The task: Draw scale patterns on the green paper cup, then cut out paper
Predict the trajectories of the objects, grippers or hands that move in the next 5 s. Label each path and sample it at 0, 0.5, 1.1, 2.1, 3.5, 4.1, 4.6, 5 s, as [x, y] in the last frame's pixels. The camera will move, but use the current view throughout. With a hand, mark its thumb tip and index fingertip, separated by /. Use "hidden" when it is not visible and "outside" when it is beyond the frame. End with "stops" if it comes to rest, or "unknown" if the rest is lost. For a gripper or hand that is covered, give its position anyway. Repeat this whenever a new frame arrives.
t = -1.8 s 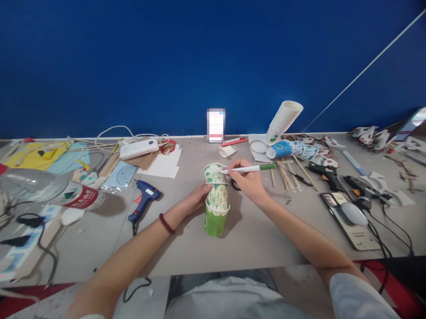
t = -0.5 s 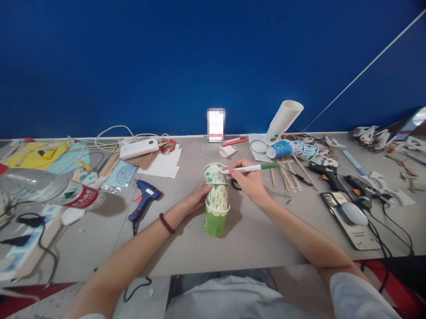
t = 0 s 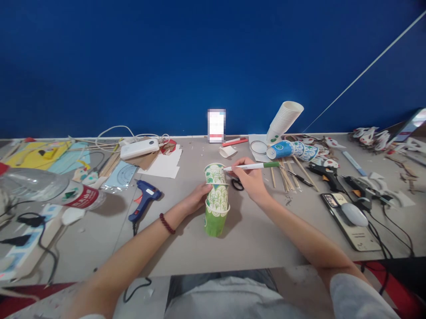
green and white paper cup craft: [217, 200] [217, 200] [217, 200] [217, 200] [224, 200] stops
white marker with green cap: [252, 167] [250, 168] [252, 166] [251, 166] [249, 170] [244, 180] [238, 169] [231, 159]
right hand: [233, 167]/[235, 168] [231, 168]/[233, 169] [233, 167]/[235, 169] [232, 167]/[234, 169] [230, 169]/[230, 171] [224, 180]/[222, 177] [220, 172]/[219, 172] [217, 166]/[215, 170]

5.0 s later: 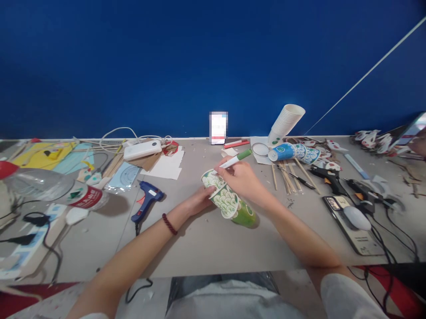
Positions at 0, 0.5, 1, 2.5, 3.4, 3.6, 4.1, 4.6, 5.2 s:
white marker with green cap: [234, 161] [233, 163] [236, 162] [239, 161] [238, 163] [238, 163] [240, 161] [238, 163] [244, 158]
right hand: [219, 168]/[218, 172] [219, 170]/[216, 174] [220, 170]/[220, 174] [222, 167]/[222, 171] [221, 170]/[221, 175] [221, 169]/[222, 174] [222, 168]/[224, 173] [221, 170]/[221, 175] [226, 161]/[227, 165]

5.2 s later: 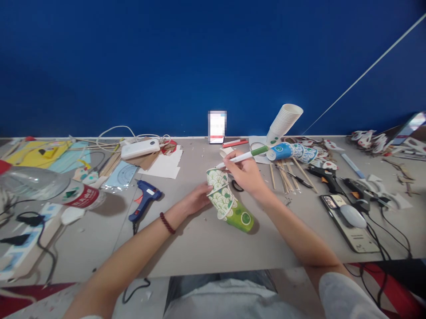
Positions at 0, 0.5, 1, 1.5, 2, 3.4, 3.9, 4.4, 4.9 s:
white marker with green cap: [242, 157] [238, 160] [237, 162] [237, 162] [238, 162] [238, 162] [239, 160] [236, 163] [235, 164]
right hand: [225, 160]/[225, 164] [221, 164]/[221, 168] [220, 168]/[219, 171] [220, 169]/[220, 173] [220, 168]/[221, 173] [221, 169]/[222, 173] [222, 164]/[223, 168] [220, 168]/[220, 171] [219, 169]/[219, 172]

